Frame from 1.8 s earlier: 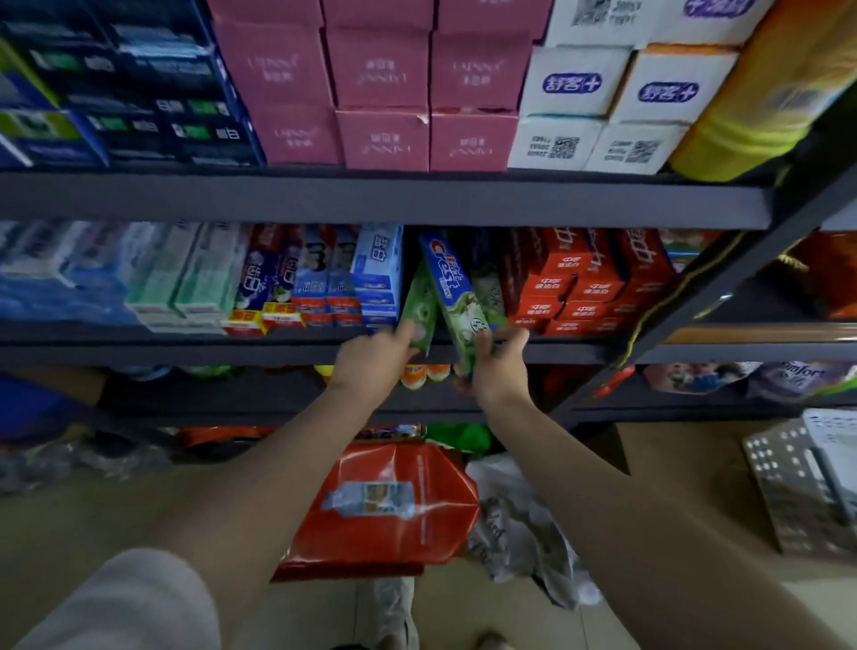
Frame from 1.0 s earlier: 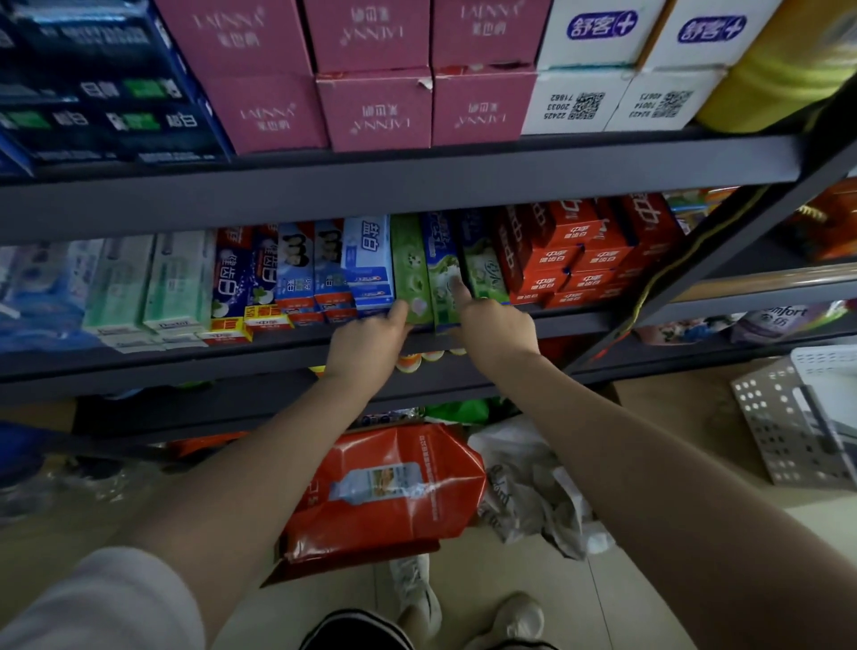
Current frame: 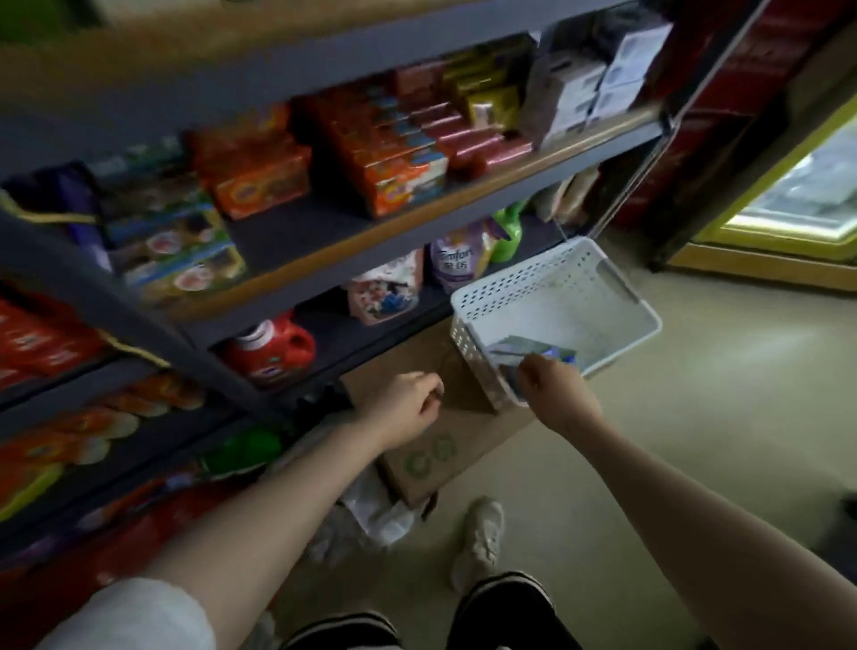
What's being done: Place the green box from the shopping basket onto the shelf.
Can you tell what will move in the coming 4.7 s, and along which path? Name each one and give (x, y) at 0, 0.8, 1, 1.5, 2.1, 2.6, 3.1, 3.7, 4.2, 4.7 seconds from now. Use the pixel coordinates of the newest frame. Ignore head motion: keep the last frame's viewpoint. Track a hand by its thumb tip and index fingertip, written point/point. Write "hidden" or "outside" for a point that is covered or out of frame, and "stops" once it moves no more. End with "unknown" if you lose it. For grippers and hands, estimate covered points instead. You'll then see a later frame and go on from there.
green toothpaste box: (536, 352) (559, 324) (594, 319) (599, 314) (265, 377) outside outside outside outside hidden
green toothpaste box: hidden (532, 347) (518, 344) (534, 326) (96, 467) outside outside outside outside outside
left hand: (437, 395)/(439, 390) (564, 357)/(524, 344) (558, 354)/(522, 336) (527, 326)/(500, 308) (79, 547)/outside outside outside outside (133, 492)/(165, 462) (496, 392)/(500, 378)
right hand: (522, 372)/(527, 383) (566, 329)/(565, 334) (596, 324)/(596, 328) (603, 327)/(601, 323) (318, 415)/(307, 363) outside outside outside (266, 446)/(271, 418) (576, 390)/(558, 361)

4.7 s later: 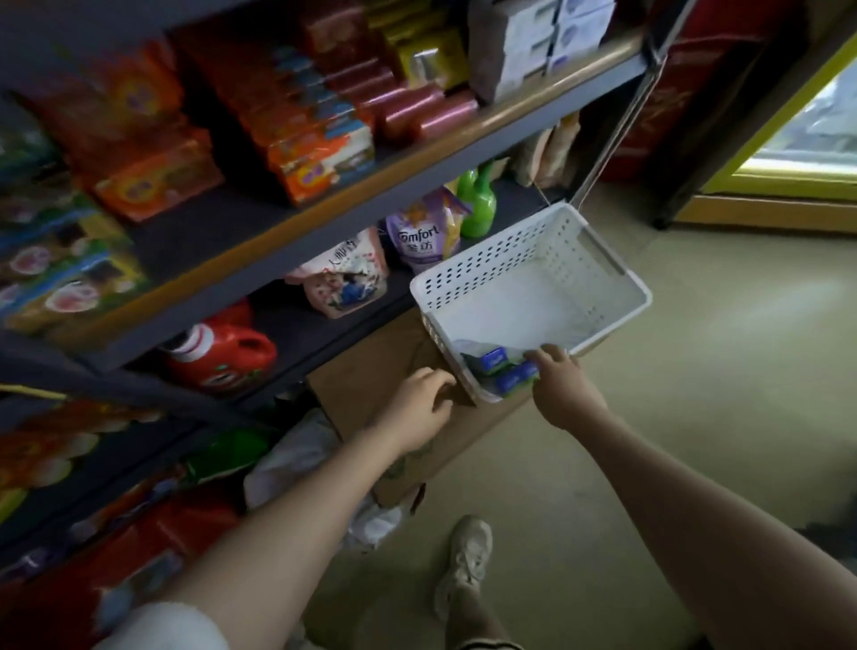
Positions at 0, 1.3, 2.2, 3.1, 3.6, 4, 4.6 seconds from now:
green toothpaste box: (482, 357) (340, 306) outside outside outside outside outside
green toothpaste box: (513, 377) (423, 281) outside outside outside stops
left hand: (449, 396)/(456, 378) (329, 354)/(299, 350) outside outside outside outside outside
right hand: (545, 385)/(527, 352) (462, 303)/(458, 273) outside outside outside outside outside

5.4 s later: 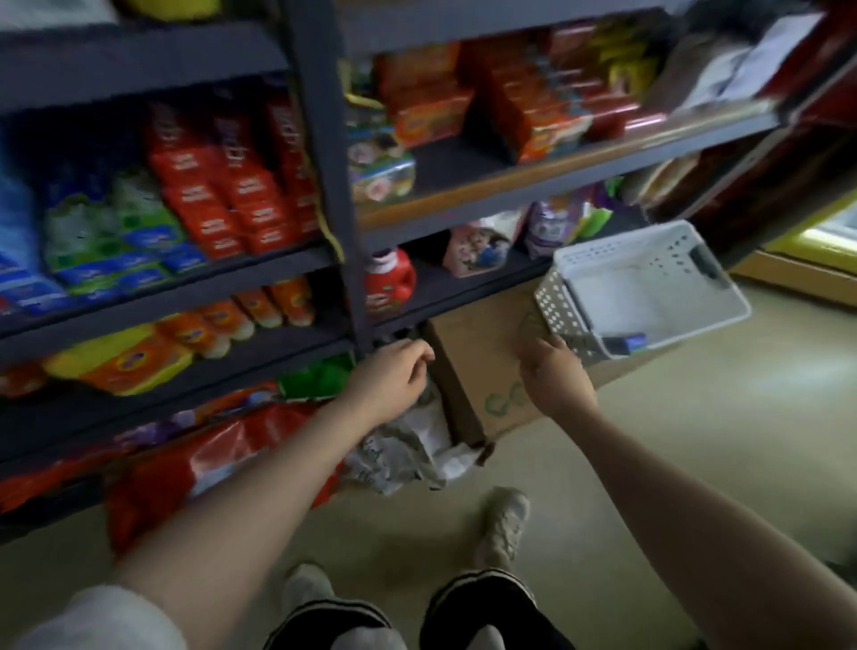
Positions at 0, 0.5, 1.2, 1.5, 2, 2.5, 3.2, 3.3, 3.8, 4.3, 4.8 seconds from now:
green toothpaste box: hidden hidden hidden hidden hidden hidden hidden hidden hidden (79, 262) (87, 293)
green toothpaste box: (70, 228) (70, 228) (70, 228) (70, 228) (70, 228) (70, 228) (70, 228) (70, 228) (52, 221) outside outside
green toothpaste box: (616, 344) (626, 328) (573, 250) (227, 295) outside outside outside outside outside stops
left hand: (424, 359)/(431, 351) (556, 336)/(553, 332) (432, 326)/(422, 323) (179, 401)/(183, 385) (27, 295)/(36, 277) (42, 293)/(47, 237) (90, 272)/(73, 231) (85, 304)/(79, 256) (50, 353)/(56, 317) (94, 298)/(86, 256) (134, 321)/(80, 323)
right hand: (526, 362)/(522, 354) (610, 347)/(624, 337) (570, 271)/(595, 272) (339, 318)/(366, 309) (105, 268)/(128, 238) (61, 289)/(92, 211) (172, 258)/(127, 232) (149, 258)/(107, 242) (149, 306)/(58, 262) (83, 240)/(6, 202) (121, 284)/(58, 259)

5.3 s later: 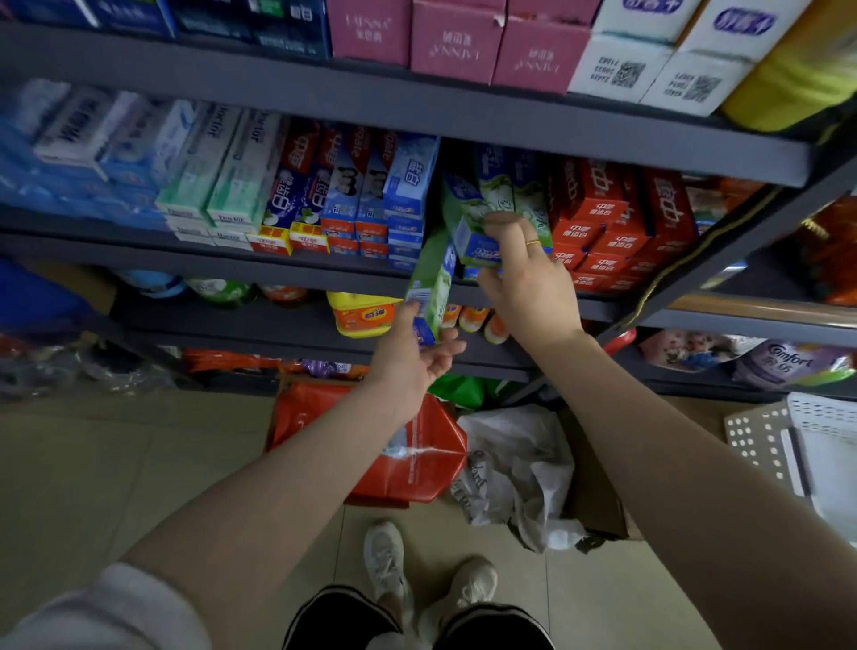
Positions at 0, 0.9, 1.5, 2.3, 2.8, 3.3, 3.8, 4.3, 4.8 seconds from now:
green toothpaste box: (431, 284) (440, 279) (449, 267) hidden hidden hidden hidden hidden hidden
green toothpaste box: (469, 221) (455, 192) (455, 192) (455, 192) (455, 192) (455, 192) (455, 192) (468, 188) (472, 192)
light blue toothpaste box: (411, 174) (411, 174) (411, 174) (427, 179) (429, 181) stops
left hand: (420, 302)/(446, 316) (446, 286)/(424, 268) (451, 253)/(422, 256) (423, 250)/(403, 218) (404, 266)/(392, 249) (414, 243)/(400, 227) (408, 244)/(391, 244) (479, 243)/(468, 201) (466, 276)/(452, 239)
right hand: (494, 270)/(492, 241) (521, 266)/(510, 228) (513, 266)/(500, 230) (485, 254)/(479, 225) (445, 235)/(439, 189) (441, 255)/(438, 195) (484, 252)/(494, 206) (525, 274)/(518, 224) (513, 271)/(508, 221)

